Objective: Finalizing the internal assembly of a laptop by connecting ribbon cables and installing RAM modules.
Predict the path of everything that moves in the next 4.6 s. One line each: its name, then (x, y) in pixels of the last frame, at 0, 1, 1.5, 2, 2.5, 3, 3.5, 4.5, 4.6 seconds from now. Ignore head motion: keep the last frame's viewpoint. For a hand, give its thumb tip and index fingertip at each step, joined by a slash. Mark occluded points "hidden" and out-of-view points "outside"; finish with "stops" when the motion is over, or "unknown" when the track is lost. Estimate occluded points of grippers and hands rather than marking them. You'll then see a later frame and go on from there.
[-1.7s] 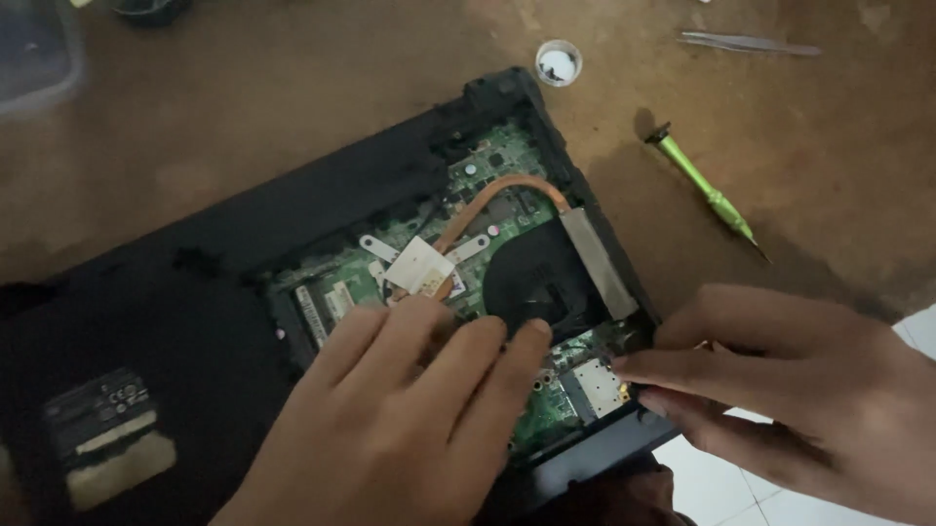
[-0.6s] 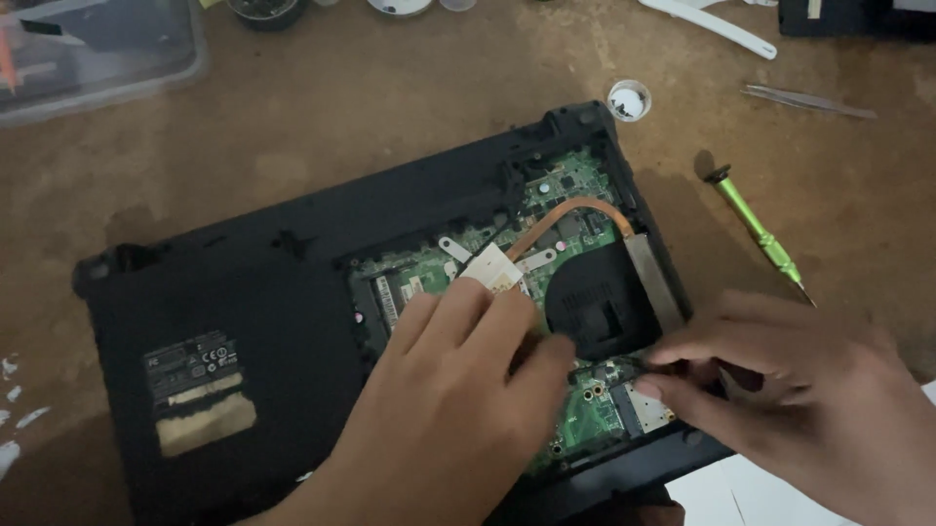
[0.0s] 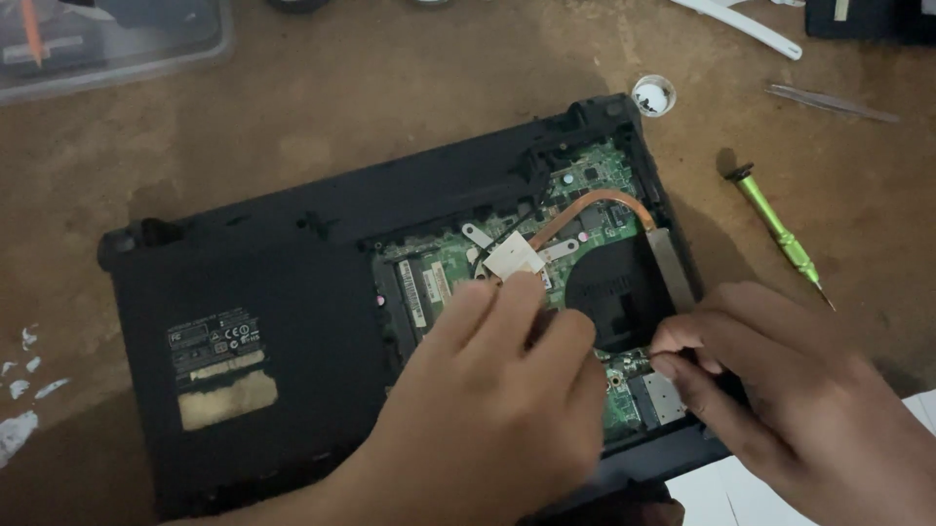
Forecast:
thin black antenna cable: (483, 260) (497, 314) (506, 364) (496, 324) (470, 323) (441, 273) (413, 276) (412, 330) (412, 330)
left hand: (600, 341)/(553, 393) (626, 395)/(574, 423) (610, 427)/(579, 424) (578, 441)/(561, 399) (561, 395)/(531, 372) (498, 331)/(485, 331) (486, 314)/(479, 298) (431, 286)/(408, 318) (359, 237)/(356, 274)
right hand: (667, 363)/(662, 354) (692, 381)/(718, 418) (738, 467)/(713, 400) (737, 432)/(708, 386) (573, 311)/(506, 248) (569, 361)/(496, 277) (582, 349)/(508, 277) (583, 318)/(529, 262) (588, 308)/(528, 261)

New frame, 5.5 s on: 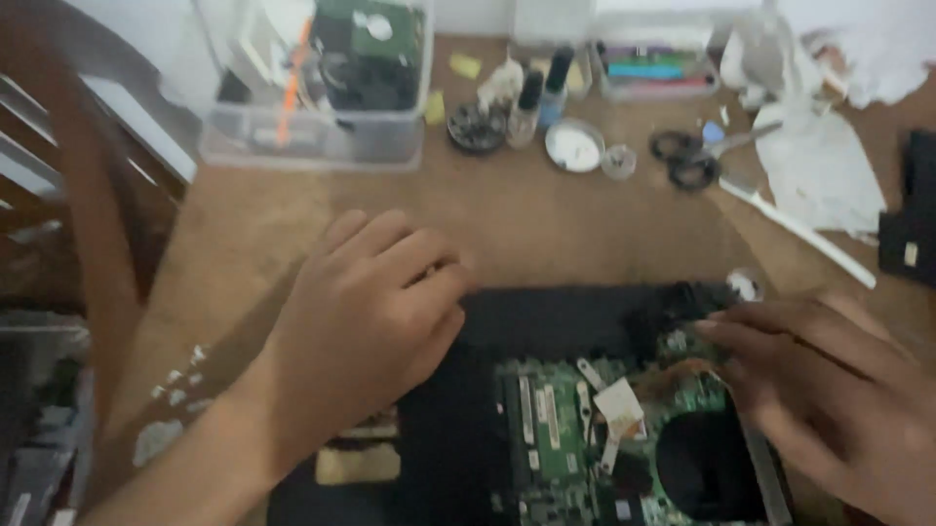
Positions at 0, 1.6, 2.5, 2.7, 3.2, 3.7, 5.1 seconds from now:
black RAM module with white label: hidden hidden hidden hidden hidden (302, 27) (711, 407)
left hand: (445, 288)/(449, 293) (228, 186)/(242, 192) (54, 115)/(105, 119) (95, 109)/(142, 116) (127, 103)/(167, 112) (154, 102)/(178, 103) (737, 476)/(732, 410)
right hand: (737, 376)/(700, 331) outside (258, 104)/(261, 87) (240, 117)/(252, 101) (246, 111)/(248, 67) (312, 45)/(340, 24) (800, 415)/(750, 337)

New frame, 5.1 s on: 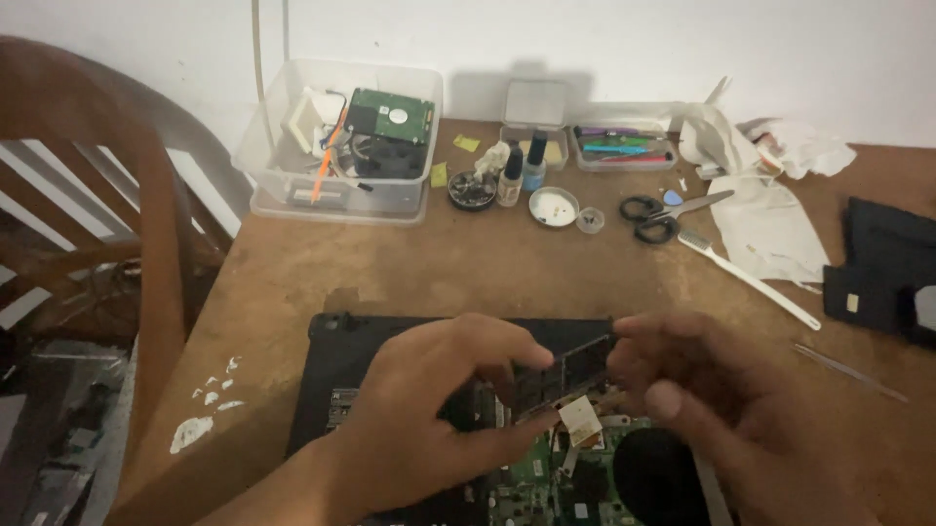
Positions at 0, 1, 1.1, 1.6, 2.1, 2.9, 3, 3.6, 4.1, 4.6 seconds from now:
black RAM module with white label: (562, 377) (551, 430) (551, 424) (544, 420) (574, 421) (563, 412) (566, 416) (561, 443) (548, 422) (518, 434)
left hand: (551, 413)/(541, 358) (461, 467)/(536, 371) (467, 467)/(536, 367) (460, 442)/(532, 367) (534, 427)/(518, 457) (525, 433)/(490, 452) (527, 440)/(503, 454) (526, 402)/(505, 472) (449, 308)/(453, 305) (457, 319)/(456, 319)
right hand: (647, 393)/(620, 336) (565, 478)/(563, 379) (568, 465)/(558, 379) (591, 441)/(572, 380) (555, 486)/(599, 360) (544, 485)/(591, 355) (549, 483)/(601, 354) (548, 464)/(592, 370) (563, 479)/(544, 365) (529, 496)/(513, 375)

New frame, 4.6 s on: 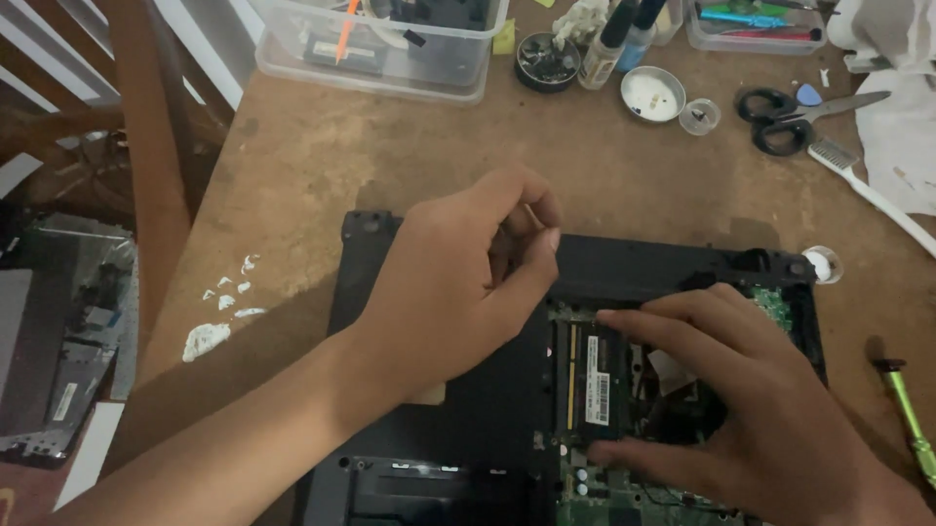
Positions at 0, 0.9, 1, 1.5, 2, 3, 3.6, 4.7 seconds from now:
black RAM module with white label: (595, 380) (625, 367) (689, 348) (817, 459) (781, 469) (772, 512) stops
left hand: (555, 238)/(554, 237) (571, 258)/(567, 240) (614, 328)/(620, 263) (679, 507)/(755, 375) (685, 504)/(741, 357) (738, 483)/(705, 399) (740, 485)/(709, 399) (718, 485)/(698, 391)
right hand: (602, 449)/(596, 310) (635, 442)/(646, 293) (661, 424)/(738, 284) outside/(872, 424) (851, 420)/(829, 424) (685, 447)/(709, 425) (684, 451)/(713, 423) (732, 464)/(697, 410)

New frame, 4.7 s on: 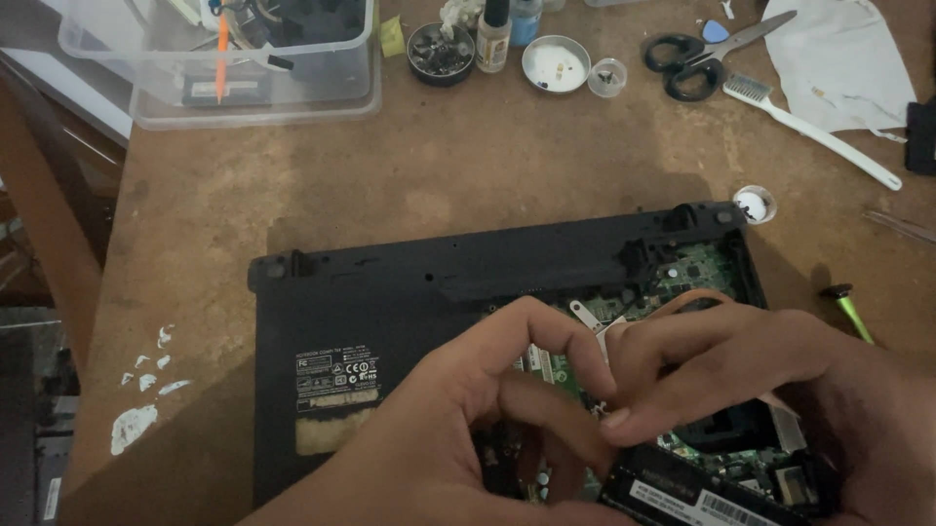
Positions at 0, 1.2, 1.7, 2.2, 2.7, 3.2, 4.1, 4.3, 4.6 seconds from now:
black RAM module with white label: (695, 494) (698, 491) (706, 492) (707, 491) (702, 496) (706, 497) (696, 487) (604, 352) (552, 361)
left hand: (617, 494)/(610, 383) (624, 496)/(617, 385) (626, 497)/(618, 385) (627, 494)/(618, 388) (630, 503)/(616, 400) (626, 501)/(619, 398) (619, 494)/(597, 377) (476, 255)/(451, 247) (463, 232)/(448, 256)
right hand: (666, 445)/(616, 400) (746, 489)/(614, 419) (763, 505)/(609, 419) (728, 481)/(613, 415) (641, 432)/(644, 425) (647, 437)/(638, 425) (703, 478)/(618, 394) (637, 438)/(598, 272) (580, 426)/(555, 292)

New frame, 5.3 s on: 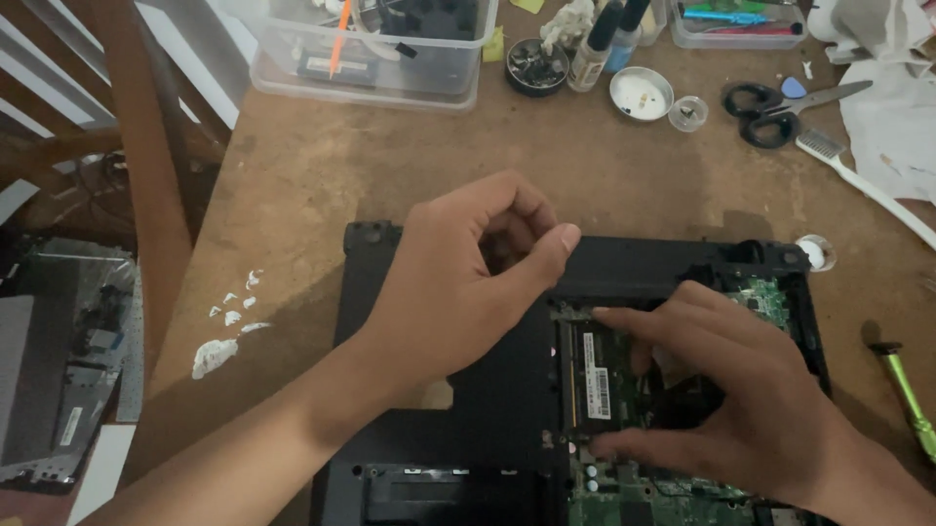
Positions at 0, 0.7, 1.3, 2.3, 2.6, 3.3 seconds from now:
left hand: (574, 232)/(553, 257) (586, 246)/(563, 268) (588, 253)/(569, 267) (599, 300)/(596, 305) (577, 328)/(597, 331) (568, 318)/(595, 309)
right hand: (609, 443)/(601, 312) (641, 435)/(620, 337) (635, 427)/(616, 337) (637, 429)/(620, 368) (608, 468)/(586, 443) (617, 445)/(609, 319)

